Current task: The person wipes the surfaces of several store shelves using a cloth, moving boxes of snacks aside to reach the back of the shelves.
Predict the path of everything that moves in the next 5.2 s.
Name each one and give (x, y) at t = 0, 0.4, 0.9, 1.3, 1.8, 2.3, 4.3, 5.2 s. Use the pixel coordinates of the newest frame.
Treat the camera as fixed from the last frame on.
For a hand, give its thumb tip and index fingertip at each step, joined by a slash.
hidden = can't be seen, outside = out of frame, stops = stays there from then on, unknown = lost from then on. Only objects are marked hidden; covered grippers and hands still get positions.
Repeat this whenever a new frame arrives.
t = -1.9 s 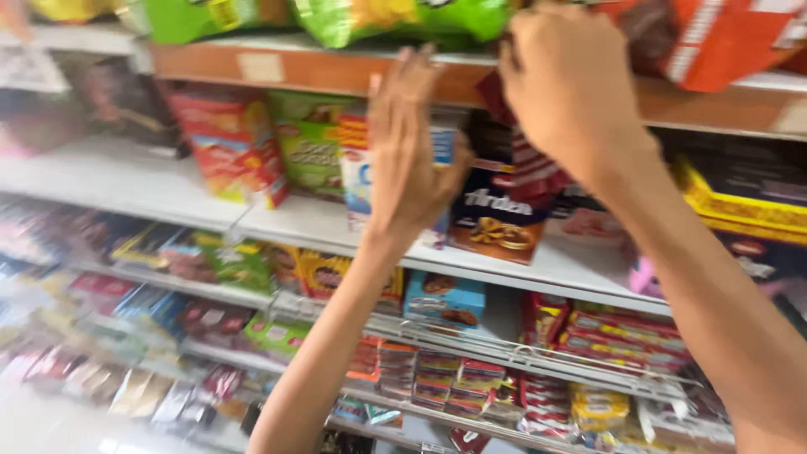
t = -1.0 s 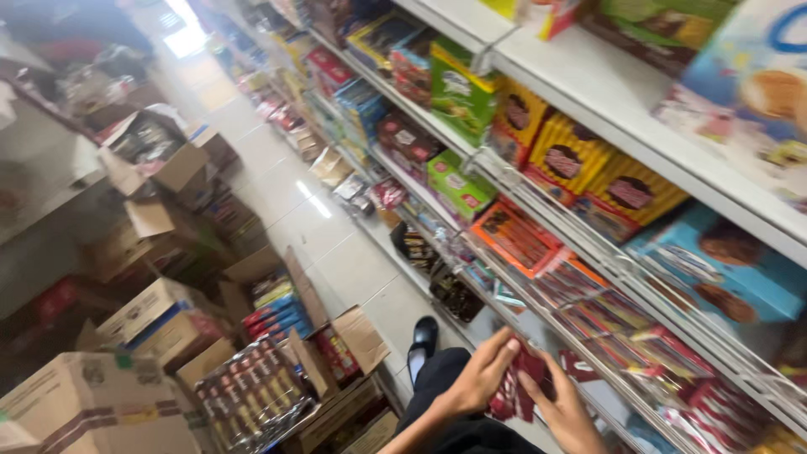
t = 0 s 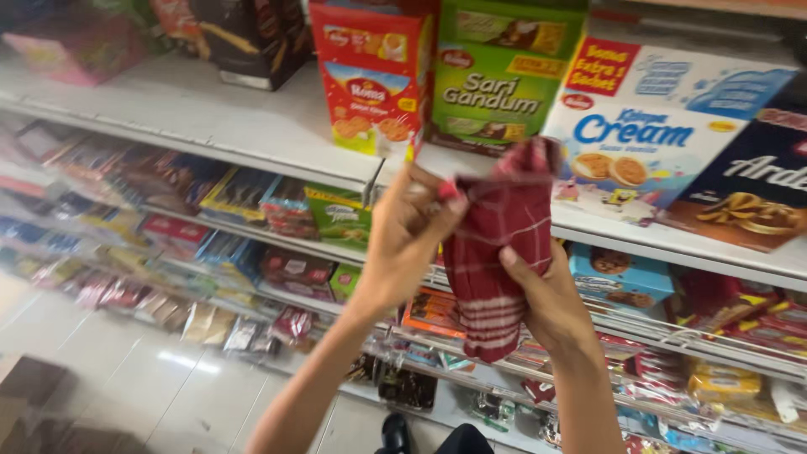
red checked cloth: (501, 246) (509, 242) (472, 278) (470, 213) (472, 193) (481, 184) (518, 216) (518, 225)
left hand: (460, 203)/(444, 196) (463, 181)/(452, 151) (446, 284)/(431, 239) (437, 240)/(436, 210) (416, 186)/(399, 160) (457, 136)/(356, 79) unknown
right hand: (506, 248)/(503, 225) (536, 262)/(540, 226) (494, 289)/(511, 250) (507, 239)/(518, 206) (436, 199)/(461, 168) (447, 186)/(463, 168) (504, 238)/(490, 214) (495, 249)/(495, 227)

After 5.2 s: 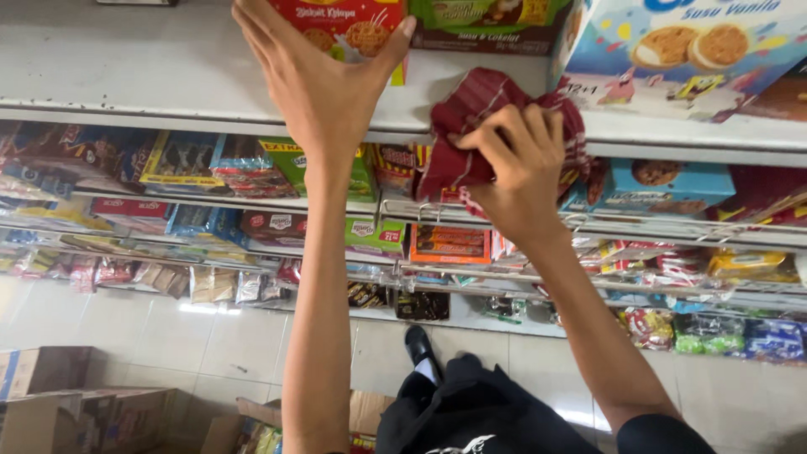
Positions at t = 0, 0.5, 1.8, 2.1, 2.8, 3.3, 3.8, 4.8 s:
red checked cloth: (498, 132) (458, 129) (450, 109) (450, 144) (457, 121) (480, 136) (476, 160) (786, 366)
left hand: (401, 32)/outside (400, 35)/outside (384, 51)/outside (382, 57)/outside (389, 60)/outside (384, 54)/outside (369, 52)/(214, 10) (739, 386)/(748, 352)
right hand: (471, 170)/(468, 143) (434, 163)/(420, 124) (414, 125)/(452, 71) (449, 104)/(475, 65) (422, 120)/(435, 93) (454, 93)/(493, 86) (460, 197)/(458, 155) outside/(796, 343)

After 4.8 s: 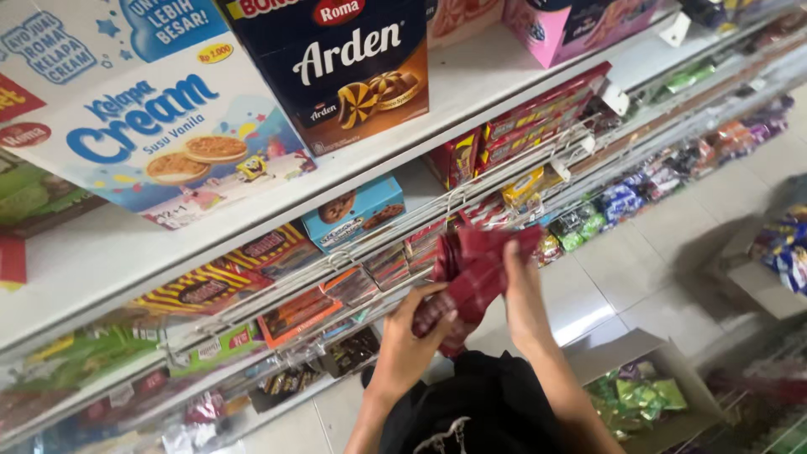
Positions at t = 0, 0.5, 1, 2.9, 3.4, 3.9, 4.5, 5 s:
red checked cloth: (477, 275) (540, 86) (611, 100) (484, 58) (471, 68) (404, 139) (237, 221) (242, 208)
left hand: (452, 313)/(441, 285) (488, 222)/(458, 184) (542, 211)/(518, 165) unknown
right hand: (512, 244)/(488, 250) (575, 56)/(558, 62) (639, 119)/(611, 93) (452, 94)/(447, 86) (441, 115)/(431, 92) (330, 206)/(324, 169) (227, 248)/(207, 211) (217, 242)/(207, 209)

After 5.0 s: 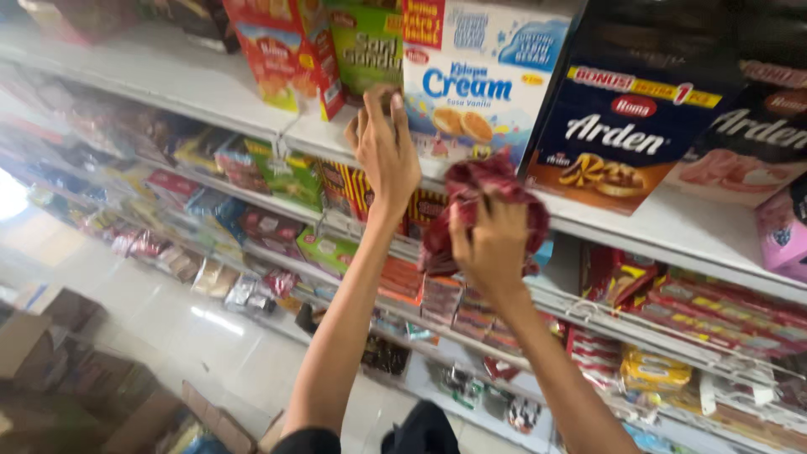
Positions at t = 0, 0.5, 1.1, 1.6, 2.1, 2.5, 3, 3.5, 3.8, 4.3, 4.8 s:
red checked cloth: (484, 208) (478, 201) (527, 217) (511, 228) (502, 226) (499, 215) (461, 205) (463, 204) (467, 211) (469, 203) (470, 214)
left hand: (395, 103)/(389, 90) (407, 102)/(384, 88) (421, 106)/(382, 94) (488, 48)/(473, 18) (472, 47)/(457, 23) (484, 21)/(463, 11) (474, 21)/(456, 3) (477, 20)/(460, 1) (475, 25)/(460, 11) (484, 12)/outside (478, 15)/outside
right hand: (454, 213)/(467, 192) (454, 211)/(466, 185) (499, 216)/(512, 200) (467, 223)/(494, 199) (462, 221)/(498, 205) (459, 214)/(493, 200) (415, 201)/(437, 187) (419, 202)/(434, 188) (415, 204)/(438, 194) (422, 202)/(436, 193) (420, 216)/(435, 205)

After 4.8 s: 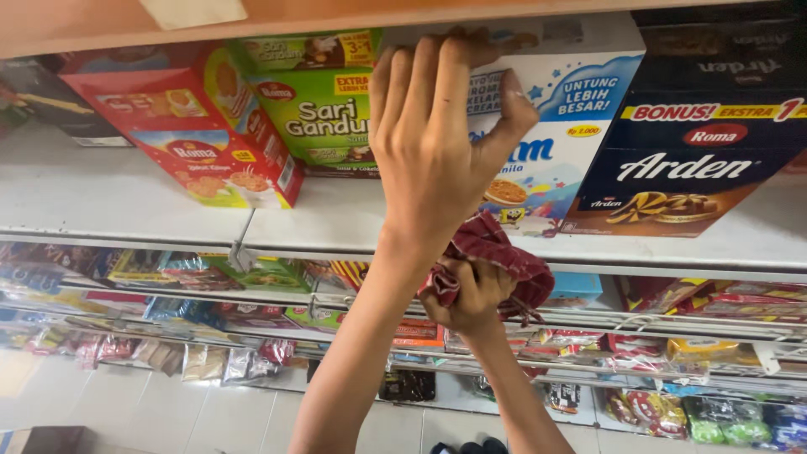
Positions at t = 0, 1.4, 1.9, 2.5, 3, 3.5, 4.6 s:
red checked cloth: (489, 262) (408, 274) (353, 248) (375, 261) (411, 209) (476, 207) (456, 285)
left hand: (495, 67)/(480, 49) (402, 330)/(389, 273) (340, 250)/(340, 212) (378, 229)/(347, 252) (435, 205)/(386, 187) (472, 230)/(489, 209) (496, 287)/(497, 276)
right hand: (430, 278)/(444, 261) (414, 246)/(387, 197) (559, 259)/(561, 253) (663, 259)/(666, 264) (654, 267)/(657, 274) (653, 249)/(656, 266) (652, 280)/(663, 288)

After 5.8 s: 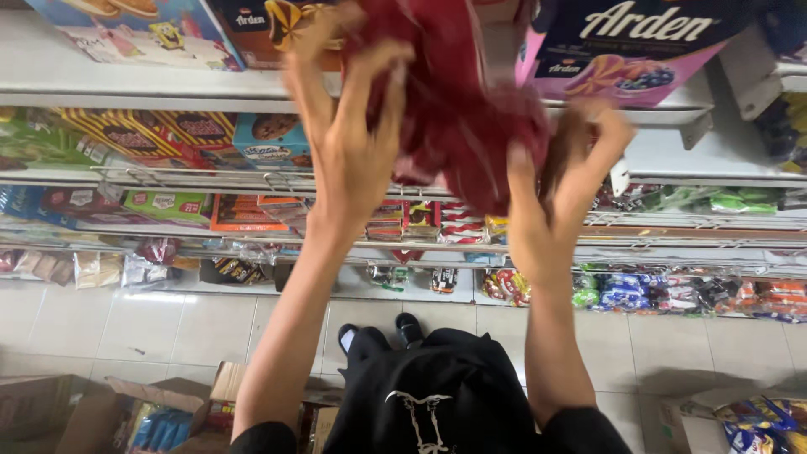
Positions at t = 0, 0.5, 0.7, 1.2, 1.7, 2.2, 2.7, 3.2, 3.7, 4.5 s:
red checked cloth: (448, 107) (454, 83) (464, 102) (458, 108) (460, 94) (412, 74) (421, 77) (431, 119) (498, 225) (204, 267)
left hand: (410, 76)/(409, 55) (503, 68)/outside (494, 100)/(475, 60) (500, 115)/(484, 67) (505, 97)/(483, 57) (448, 86)/(436, 32) (457, 84)/(441, 39) (447, 92)/(430, 58) (464, 241)/(453, 188) (210, 281)/(221, 264)
right hand: (514, 156)/(557, 127) (540, 128)/(596, 107) (586, 76)/(716, 56) (566, 66)/(744, 13) (564, 61)/(737, 12) (563, 42)/outside (521, 118)/(553, 81) (452, 203)/(470, 158) (514, 214)/(501, 194) (217, 285)/(204, 254)

